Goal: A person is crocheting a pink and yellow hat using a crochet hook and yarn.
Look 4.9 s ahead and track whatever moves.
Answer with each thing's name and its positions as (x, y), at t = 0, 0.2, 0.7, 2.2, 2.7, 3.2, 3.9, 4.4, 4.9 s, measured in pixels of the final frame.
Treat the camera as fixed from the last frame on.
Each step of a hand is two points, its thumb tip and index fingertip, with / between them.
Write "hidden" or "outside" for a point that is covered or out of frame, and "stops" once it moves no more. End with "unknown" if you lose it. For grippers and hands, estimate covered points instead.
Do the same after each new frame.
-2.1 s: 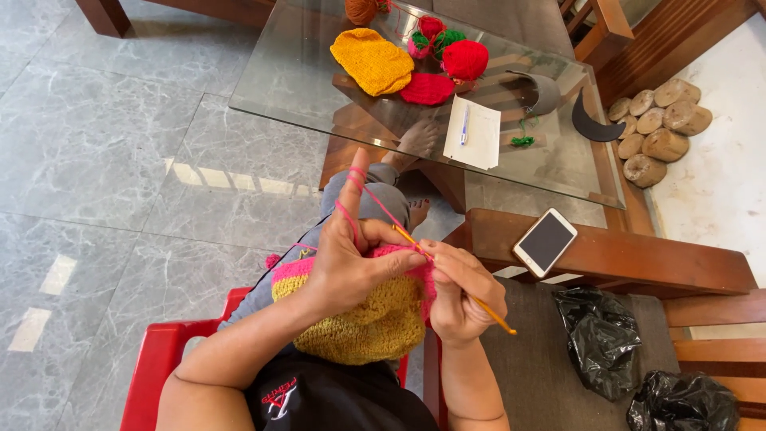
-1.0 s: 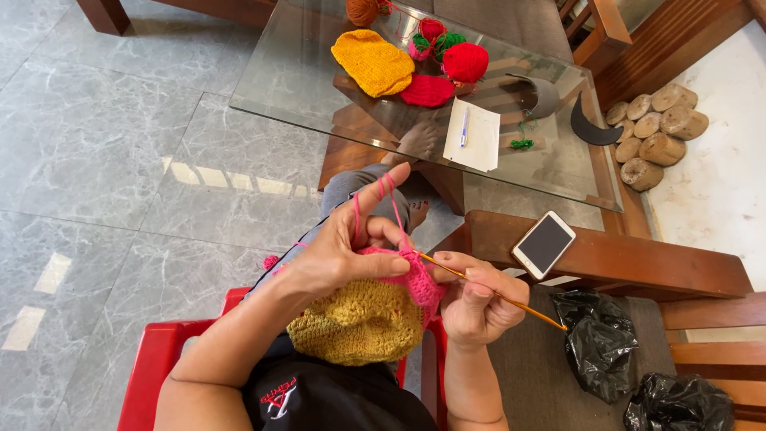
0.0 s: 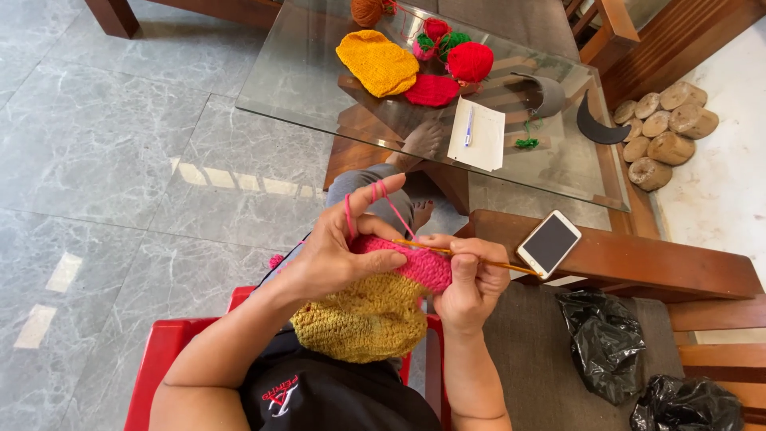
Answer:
orange crochet hook: (464, 255) (454, 277) (478, 247) (482, 251) (487, 260) (448, 270) (473, 282) (464, 262) (485, 255)
left hand: (407, 265)/(401, 178) (408, 269)/(405, 182) (403, 261)/(408, 195) (398, 238)/(398, 229) (428, 274)/(394, 158) (419, 274)/(389, 164) (406, 264)/(399, 175) (420, 273)/(423, 202) (358, 264)/(400, 200)
right hand: (467, 254)/(456, 248) (440, 269)/(442, 259) (498, 244)/(480, 243) (495, 247)/(478, 250) (488, 260)/(479, 253) (439, 273)/(435, 262) (464, 282)/(455, 265) (465, 262)/(454, 255) (496, 253)/(481, 251)

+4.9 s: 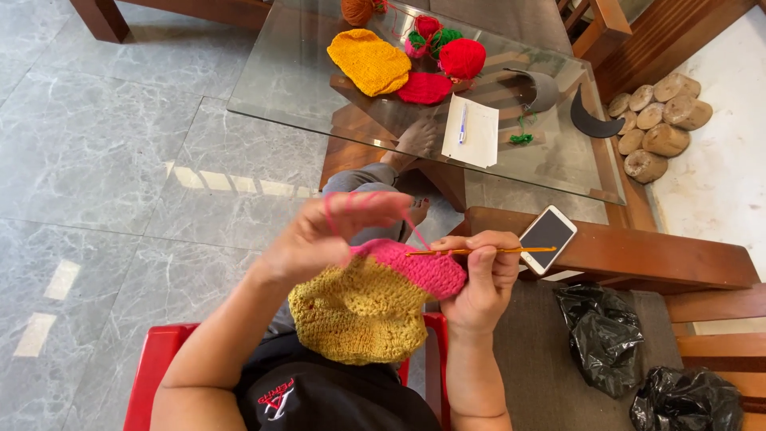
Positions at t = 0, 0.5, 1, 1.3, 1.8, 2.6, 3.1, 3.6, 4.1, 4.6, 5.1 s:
pink and yellow crocheted hat: (365, 302) (364, 311) (362, 317) (361, 310) (359, 308) (367, 305) (370, 308) (369, 308) (363, 315) (363, 307) (366, 303)
orange crochet hook: (480, 251) (443, 269) (451, 275) (441, 271) (482, 280) (476, 247) (475, 260) (487, 260) (427, 277) (485, 278) (475, 255)
left hand: (351, 263)/(392, 198) (426, 265)/(408, 176) (419, 264)/(407, 186) (420, 267)/(413, 190) (382, 257)/(399, 210) (335, 226)/(364, 235) (424, 277)/(414, 181) (409, 265)/(408, 195) (416, 261)/(408, 195) (401, 259)/(400, 225) (377, 242)/(372, 254)
right hand: (491, 249)/(476, 247) (427, 269)/(433, 260) (435, 276)/(433, 262) (426, 270)/(428, 263) (488, 285)/(468, 277) (484, 242)/(469, 245) (476, 263)/(470, 251) (500, 260)/(482, 256) (410, 267)/(416, 267) (481, 281)/(465, 270) (483, 249)/(465, 251)

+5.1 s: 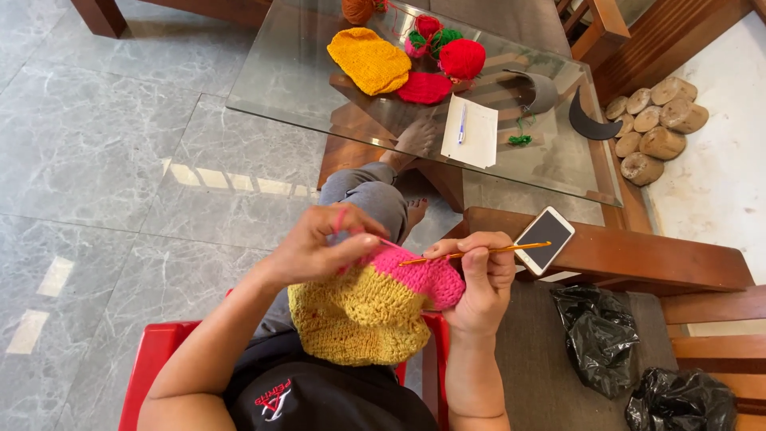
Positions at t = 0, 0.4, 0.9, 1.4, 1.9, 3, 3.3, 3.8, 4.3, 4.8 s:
pink and yellow crocheted hat: (366, 302) (364, 316) (362, 308) (364, 307) (367, 304) (356, 306) (357, 307) (360, 310) (352, 277) (363, 230)
orange crochet hook: (475, 254) (446, 276) (470, 283) (469, 255) (473, 246) (475, 284) (487, 280) (441, 243) (451, 220) (426, 203)
left hand: (377, 241)/(372, 253) (422, 263)/(405, 191) (401, 262)/(410, 204) (408, 262)/(413, 209) (365, 231)/(354, 250) (395, 252)/(403, 197) (389, 258)/(403, 216) (414, 257)/(411, 206) (341, 179)/(326, 198) (405, 194)/(388, 128)
right hand: (483, 249)/(466, 250) (429, 269)/(431, 259) (470, 287)/(459, 267) (475, 256)/(458, 250) (485, 241)/(469, 242) (475, 290)/(461, 270) (490, 285)/(472, 272) (440, 240)/(430, 237) (454, 212)/(439, 218) (417, 194)/(415, 189)

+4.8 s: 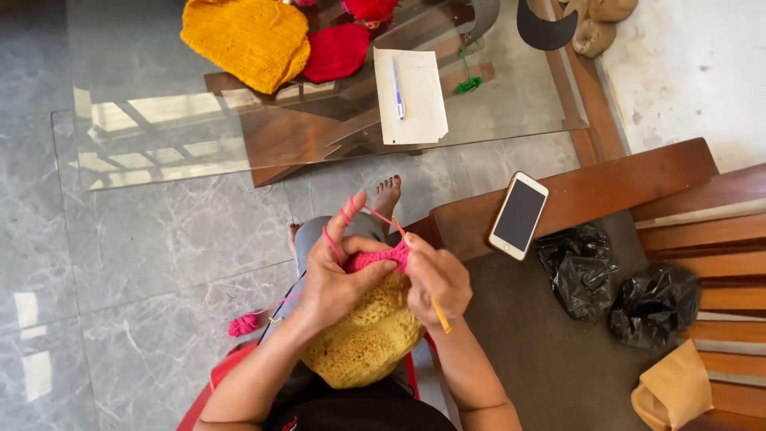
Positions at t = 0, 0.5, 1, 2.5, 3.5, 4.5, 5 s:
pink and yellow crocheted hat: (363, 326) (367, 306) (357, 282) (382, 310) (397, 344) (386, 313) (379, 316)
orange crochet hook: (421, 275) (443, 230) (421, 261) (452, 271) (438, 324) (440, 290) (438, 275)
left hand: (396, 267)/(359, 194) (391, 258)/(382, 194) (375, 235)/(374, 186) (386, 234)/(365, 237) (422, 312)/(412, 255) (402, 284)/(397, 241) (405, 290)/(395, 264)
right hand: (410, 268)/(406, 260) (454, 224)/(441, 227) (404, 251)/(407, 242) (454, 265)/(440, 269) (416, 309)/(421, 301) (430, 282)/(422, 276) (443, 270)/(427, 274)

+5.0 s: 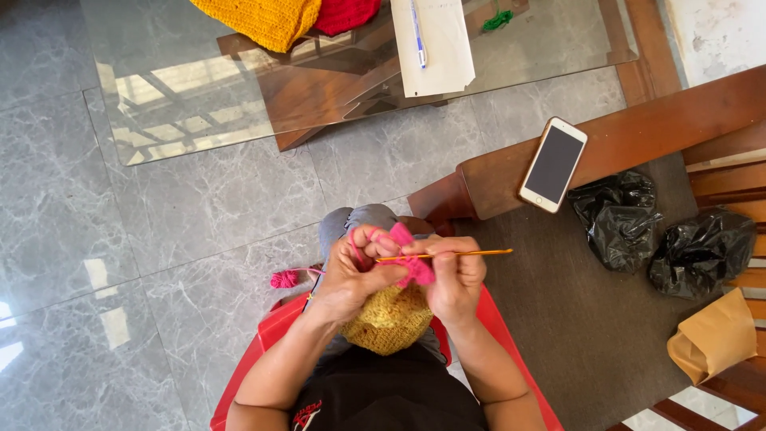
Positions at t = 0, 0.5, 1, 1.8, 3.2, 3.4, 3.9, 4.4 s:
pink and yellow crocheted hat: (388, 304) (396, 301) (408, 316) (396, 309) stops
orange crochet hook: (444, 255) (465, 257) (443, 286) (476, 312) (477, 246) (468, 246) (459, 264) (474, 256)
left hand: (411, 271)/(396, 244) (364, 261)/(365, 279) (434, 289)/(386, 208) (406, 290)/(404, 212) (388, 256)/(386, 258) (341, 263)/(373, 256) (417, 281)/(399, 207) (403, 278)/(398, 213)
right hand: (449, 250)/(432, 253) (470, 252)/(454, 258) (425, 284)/(432, 279) (468, 314)/(461, 295) (487, 242)/(469, 246) (476, 241)/(461, 247) (455, 259)/(441, 252) (482, 254)/(467, 252)

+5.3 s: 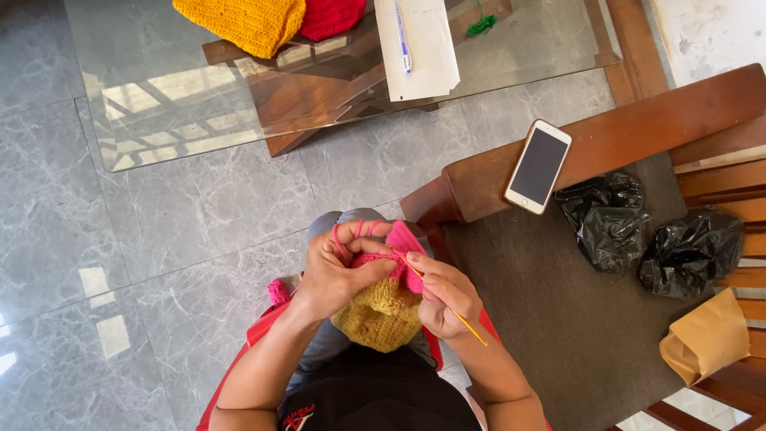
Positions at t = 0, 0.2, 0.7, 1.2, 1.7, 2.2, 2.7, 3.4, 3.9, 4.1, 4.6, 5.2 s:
pink and yellow crocheted hat: (383, 304) (384, 305) (379, 305) (377, 303) (384, 302) (386, 331) (386, 346) (385, 346) (389, 353) (392, 354) (388, 345) (385, 354)
orange crochet hook: (443, 300) (463, 303) (444, 257) (439, 255) (438, 244) (435, 289) (435, 305) (448, 296) (449, 302) (448, 313) (445, 294) (450, 329)
left hand: (396, 271)/(389, 227) (389, 260)/(388, 245) (399, 271)/(391, 245) (336, 295)/(366, 205) (397, 255)/(375, 225) (389, 278)/(373, 254) (379, 284)/(351, 267) (380, 292)/(355, 277) (373, 298)/(369, 311) (367, 304)/(373, 322) (370, 301)/(352, 282) (379, 299)/(362, 278)
right hand: (427, 296)/(429, 284) (446, 298)/(441, 284) (449, 255)/(436, 252) (446, 250)/(432, 251) (451, 242)/(438, 240) (428, 285)/(419, 279) (427, 301)/(418, 291) (460, 295)/(443, 296) (449, 303)/(435, 299) (439, 311)/(428, 304) (452, 293)/(437, 291) (441, 322)/(422, 323)

